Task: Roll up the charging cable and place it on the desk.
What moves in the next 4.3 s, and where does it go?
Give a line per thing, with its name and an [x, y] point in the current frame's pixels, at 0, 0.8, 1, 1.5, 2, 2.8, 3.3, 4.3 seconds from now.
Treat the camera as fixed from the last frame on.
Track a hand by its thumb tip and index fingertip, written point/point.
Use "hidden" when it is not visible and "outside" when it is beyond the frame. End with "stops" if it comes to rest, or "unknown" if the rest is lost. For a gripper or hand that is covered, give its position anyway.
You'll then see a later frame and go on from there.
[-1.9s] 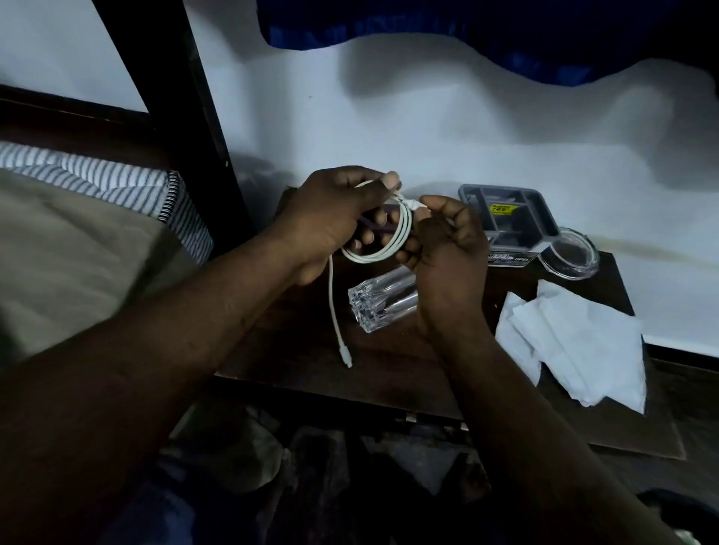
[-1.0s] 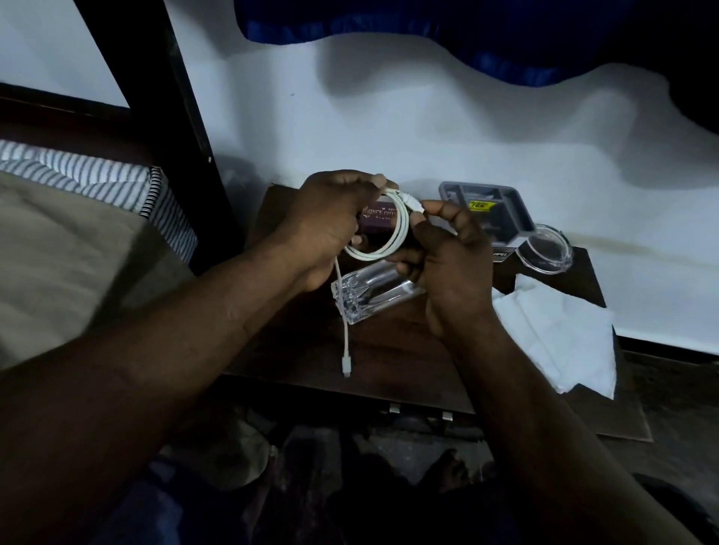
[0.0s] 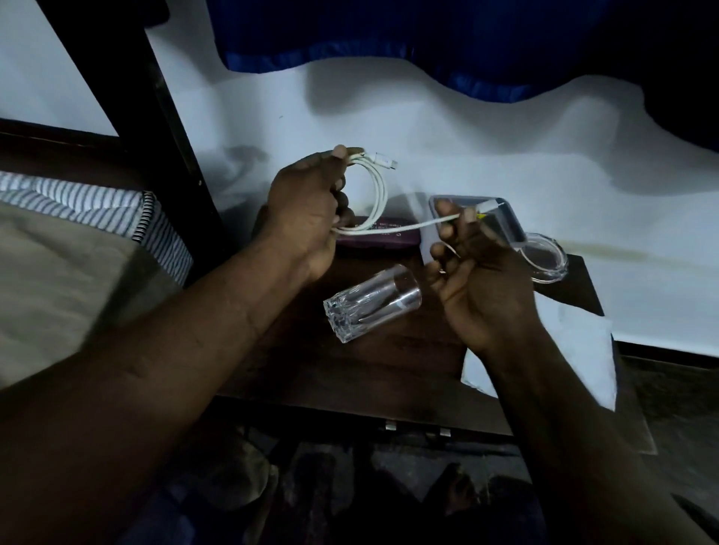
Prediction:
white charging cable: [364, 200] [387, 238] [386, 242] [394, 253] [391, 241] [383, 248] [384, 259] [369, 247]
left hand: [343, 156]/[360, 158] [385, 188]/[400, 198] [385, 197]/[400, 201] [398, 208]/[413, 215] [390, 200]/[409, 201] [382, 211]/[399, 211] [385, 222]/[408, 228] [362, 220]/[364, 228]
right hand: [463, 212]/[438, 208] [415, 227]/[410, 217] [410, 240]/[407, 233] [407, 252]/[387, 244] [434, 235]/[405, 219] [440, 220]/[461, 202] [401, 243]/[410, 232] [392, 220]/[412, 213]

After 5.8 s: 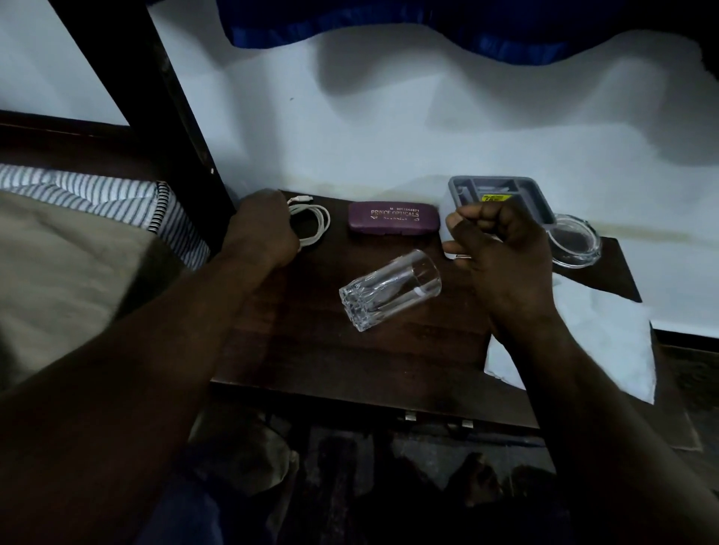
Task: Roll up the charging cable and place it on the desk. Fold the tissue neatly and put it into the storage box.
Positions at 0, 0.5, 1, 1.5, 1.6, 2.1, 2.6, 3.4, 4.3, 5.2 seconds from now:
clear drinking glass: [391, 290] [391, 290] [391, 290] [401, 291] [406, 290] [397, 292] [382, 287] stops
stack of white tissues: [598, 337] [598, 337] [598, 337] [598, 337] [598, 337] [598, 337] [598, 337] [565, 324] [578, 318] [564, 336]
folded white tissue: [502, 364] [502, 364] [502, 364] [502, 364] [502, 364] [502, 364] [502, 364] [522, 351] [549, 362] [570, 384]
left hand: [297, 245]/[281, 213] [323, 240]/[292, 211] [372, 249]/[356, 255] [422, 303]/[400, 252] [427, 306]/[408, 251] [412, 334]/[391, 246] [458, 331]/[473, 266] [501, 337]/[493, 308] [511, 340]/[503, 328] [534, 308]/[523, 310]
right hand: [452, 213]/[459, 212] [454, 217]/[459, 215] [449, 240]/[452, 241] [443, 291]/[451, 290] [441, 298]/[451, 295] [480, 314]/[490, 309] [475, 314]/[478, 310] [560, 348]/[577, 344] [550, 344]/[556, 336] [577, 319]/[584, 325]

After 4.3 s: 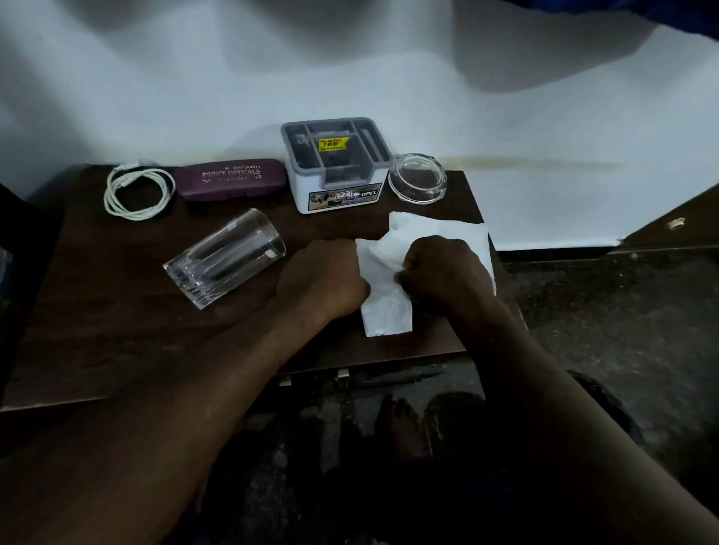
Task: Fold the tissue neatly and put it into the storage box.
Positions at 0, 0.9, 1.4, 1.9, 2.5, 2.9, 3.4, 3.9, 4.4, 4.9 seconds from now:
stack of white tissues: [433, 249] [421, 268] [413, 263] [417, 267] [424, 265] [414, 266] [415, 265] [415, 270] [410, 263] [406, 264]
folded white tissue: [384, 294] [383, 310] stops
left hand: [366, 282]/[355, 272] [380, 247]/[375, 251] [370, 248]/[368, 253] [374, 247]/[369, 252] [377, 248]/[376, 250] [354, 231]/[363, 229] [372, 219]/[372, 224] [397, 219]/[388, 221] [377, 228]/[378, 225] [376, 228]/[387, 225]
right hand: [404, 278]/[410, 269] [419, 249]/[425, 254] [385, 271]/[409, 264] [427, 241]/[431, 245] [479, 243]/[486, 232] [464, 253]/[472, 245] [433, 220]/[448, 229] [408, 251]/[414, 236] [396, 233]/[421, 227] [401, 251]/[410, 234]

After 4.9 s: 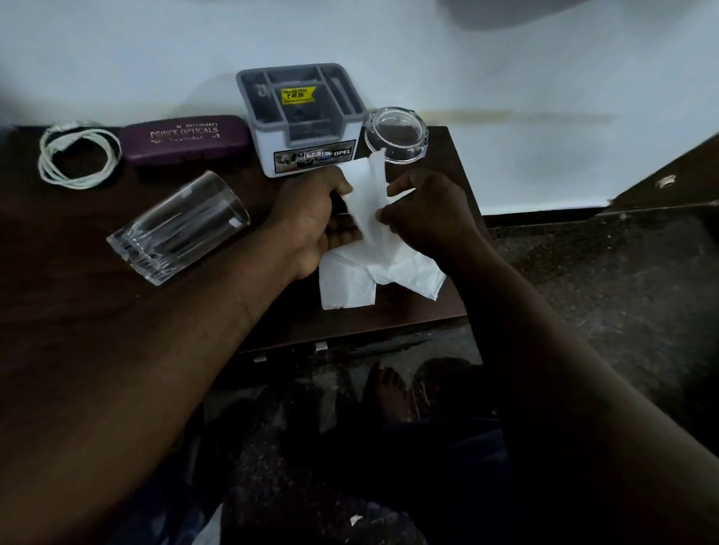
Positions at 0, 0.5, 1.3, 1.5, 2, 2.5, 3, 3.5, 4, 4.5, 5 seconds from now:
stack of white tissues: [384, 230] [395, 225] [401, 213] [397, 221] [403, 230] [398, 246] [397, 229] stops
left hand: [348, 190]/[360, 187] [331, 198]/[341, 187] [310, 155]/[305, 160] [314, 153]/[306, 158] [362, 175]/[349, 178] [374, 169]/[371, 174] [365, 177]/[365, 176] [358, 219]/[351, 226] [339, 201]/[338, 206] [358, 211]/[340, 201] [345, 225]/[343, 209]
right hand: [377, 215]/[387, 196] [437, 205]/[437, 207] [437, 172]/[430, 171] [432, 198]/[437, 199] [426, 190]/[450, 196] [371, 182]/[372, 192] [404, 206]/[403, 205] [416, 212]/[425, 195] [412, 210]/[424, 198] [409, 216]/[424, 212] [414, 222]/[443, 221]

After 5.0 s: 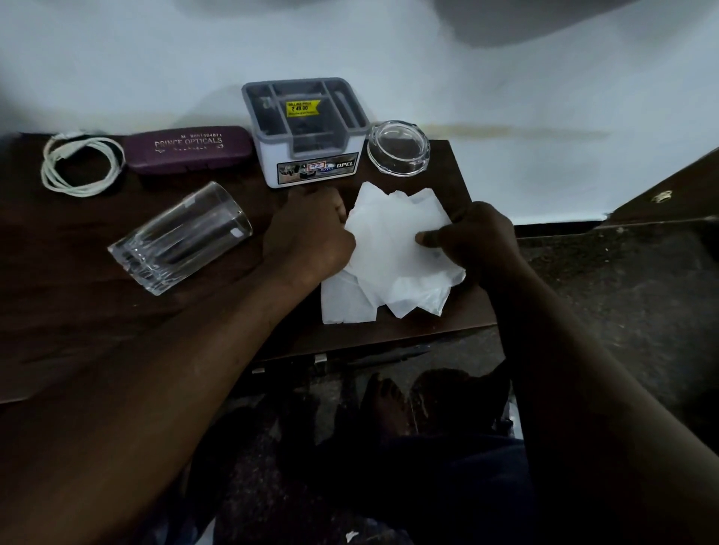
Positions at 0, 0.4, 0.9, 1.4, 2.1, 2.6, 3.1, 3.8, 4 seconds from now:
stack of white tissues: [400, 246] [401, 244] [401, 243] [398, 244] [396, 247] [397, 244] [406, 209] [400, 242] [398, 242]
folded white tissue: [347, 296] [347, 296] [347, 296] [347, 296] [347, 296] [347, 296] [347, 296] [376, 316] [363, 320]
left hand: [346, 236]/[345, 221] [345, 235]/[342, 221] [347, 234]/[337, 210] [349, 235]/[353, 204] [349, 234]/[349, 197] [352, 236]/[349, 212] [344, 211]/[336, 198] [321, 246]/[325, 240] [319, 241]/[314, 238]
right hand: [416, 235]/[444, 234] [415, 225]/[433, 217] [420, 219]/[435, 209] [412, 213]/[413, 195] [406, 223]/[406, 216] [404, 254]/[420, 195] [431, 197]/[434, 193] [411, 240]/[452, 219] [410, 241]/[452, 219]

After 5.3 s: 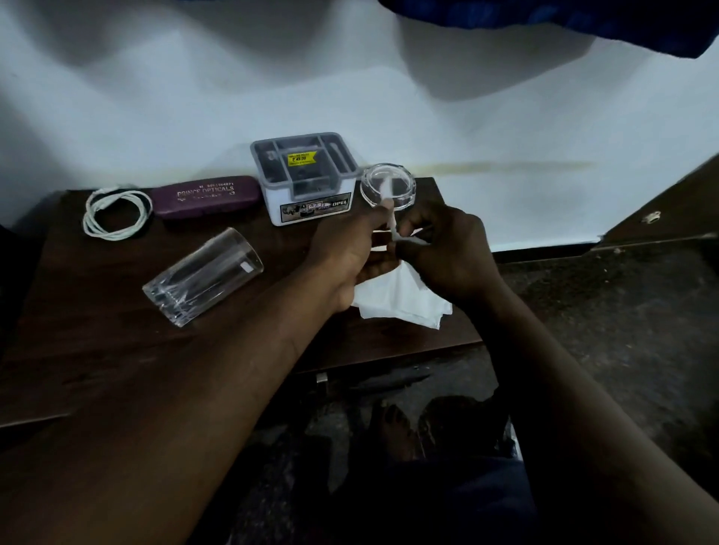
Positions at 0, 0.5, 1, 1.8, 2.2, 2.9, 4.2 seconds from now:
clear drinking glass: [204, 276] [214, 289] [219, 289] [226, 313] [247, 264] [237, 257] [237, 257]
folded white tissue: [390, 219] [384, 224] [364, 246] [338, 258] [340, 257] [343, 245] [376, 248]
left hand: [390, 207]/[395, 221] [372, 233]/[378, 232] [352, 254]/[359, 252] [267, 303]/[243, 235] [290, 247]/[237, 190] [338, 236]/[336, 235] [372, 229]/[372, 232]
right hand: [397, 246]/[405, 241] [376, 255]/[382, 251] [364, 249]/[373, 243] [329, 250]/[342, 247] [332, 252]/[348, 252] [339, 248]/[349, 241] [394, 197]/[387, 222]

